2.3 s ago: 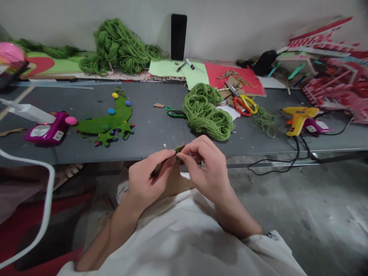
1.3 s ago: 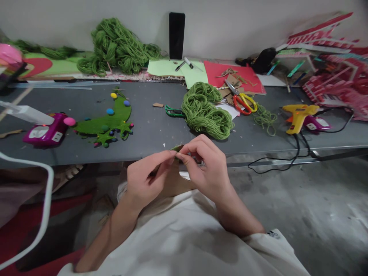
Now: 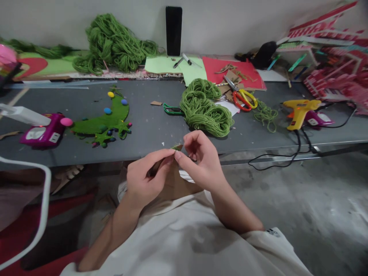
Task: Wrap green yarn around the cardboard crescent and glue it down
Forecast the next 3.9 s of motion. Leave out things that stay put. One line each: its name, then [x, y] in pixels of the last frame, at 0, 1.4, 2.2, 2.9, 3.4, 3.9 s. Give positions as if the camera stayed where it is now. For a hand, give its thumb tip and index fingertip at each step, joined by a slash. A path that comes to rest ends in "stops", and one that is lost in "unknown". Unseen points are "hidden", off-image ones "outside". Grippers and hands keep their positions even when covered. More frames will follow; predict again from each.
cardboard crescent with yarn-wrapped tip: [174, 182] [175, 186] [173, 186] [163, 183] [133, 145] [123, 119]
left hand: [168, 160]/[173, 154] [176, 166]/[164, 151] [173, 159]/[160, 150] [158, 154]/[147, 139] [126, 159]/[110, 148] [150, 158]/[161, 160]
right hand: [176, 154]/[186, 148] [183, 157]/[195, 148] [190, 155]/[196, 144] [194, 145]/[197, 155] [220, 153]/[211, 160] [181, 155]/[168, 159]

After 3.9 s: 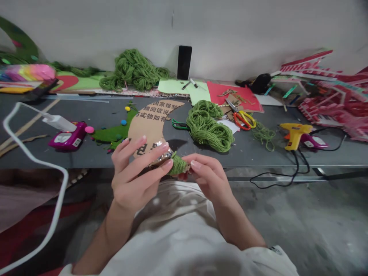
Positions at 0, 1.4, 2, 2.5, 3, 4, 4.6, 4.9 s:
cardboard crescent with yarn-wrapped tip: [147, 132] [170, 124] [154, 130] [156, 135] [151, 134] [154, 136] [159, 137] [162, 137]
left hand: [162, 165]/[173, 167] [124, 163]/[159, 154] [163, 162]/[169, 175] [164, 163]/[167, 176] [164, 164]/[169, 181] [164, 163]/[167, 183] [170, 163]/[172, 180] [171, 165]/[172, 183]
right hand: [190, 164]/[179, 167] [192, 150]/[190, 154] [189, 159]/[187, 163] [183, 160]/[184, 165] [180, 163]/[183, 170] [186, 166]/[182, 171] [183, 162]/[179, 165] [184, 159]/[182, 161]

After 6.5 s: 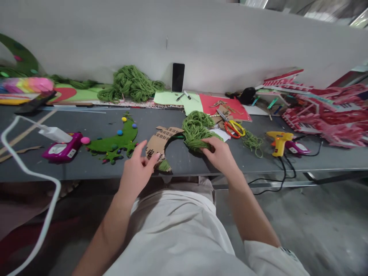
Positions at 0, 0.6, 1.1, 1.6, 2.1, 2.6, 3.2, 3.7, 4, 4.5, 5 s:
green yarn skein: [200, 132] [204, 137] [210, 106] [193, 104] [189, 103] [191, 98] [205, 100] [181, 105] [187, 93] [191, 48] [188, 90]
left hand: [159, 155]/[149, 143] [182, 131]/[185, 133] [172, 86]/[171, 83] [146, 91]/[147, 86] [152, 84]/[146, 81] unknown
right hand: [204, 148]/[201, 142] [225, 165]/[218, 163] [260, 108]/[262, 106] [241, 108]/[241, 104] [255, 57]/[252, 67] [252, 73]/[255, 75] [233, 59]/[236, 60] unknown

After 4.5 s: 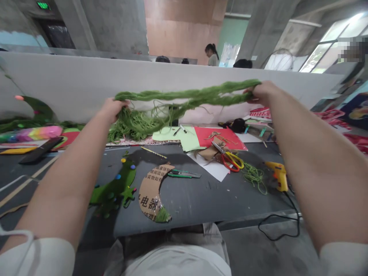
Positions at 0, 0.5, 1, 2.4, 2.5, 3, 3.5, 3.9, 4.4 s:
green yarn skein: [184, 100] [185, 125] [174, 130] hidden hidden [176, 132] stops
right hand: [247, 90]/[246, 92] [238, 96]/[238, 97] [190, 130]/[191, 130] [213, 133]/[217, 134] [206, 143]/[211, 139] [191, 148]/[192, 145] [196, 154]/[196, 155] [212, 136]/[212, 140] [222, 112]/[221, 120]

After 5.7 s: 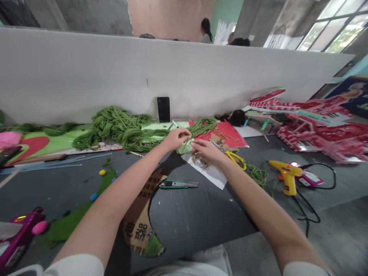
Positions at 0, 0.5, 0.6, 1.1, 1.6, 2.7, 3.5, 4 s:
left hand: [189, 138]/[191, 139] [185, 145]/[189, 138] [185, 145]/[188, 141] [189, 143]/[190, 144] [190, 145]/[189, 146] [193, 138]/[190, 141] [193, 150]/[188, 152] [183, 147]/[177, 151]
right hand: [189, 144]/[190, 146] [189, 158]/[189, 162] [189, 165]/[189, 169] [201, 210]/[198, 215] outside/[212, 272] outside/[194, 266] [205, 129]/[195, 133] [264, 120]/[259, 112]

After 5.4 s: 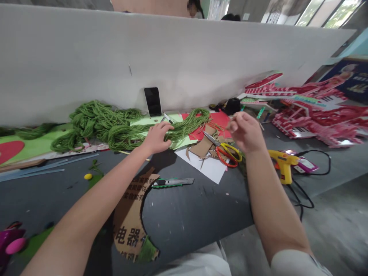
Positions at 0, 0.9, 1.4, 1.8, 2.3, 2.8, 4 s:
left hand: [170, 141]/[174, 131] [194, 137]/[190, 137] [200, 131]/[202, 137] [202, 166]/[201, 171] [192, 123]/[199, 139] [199, 157]/[198, 163] [158, 146]/[164, 145]

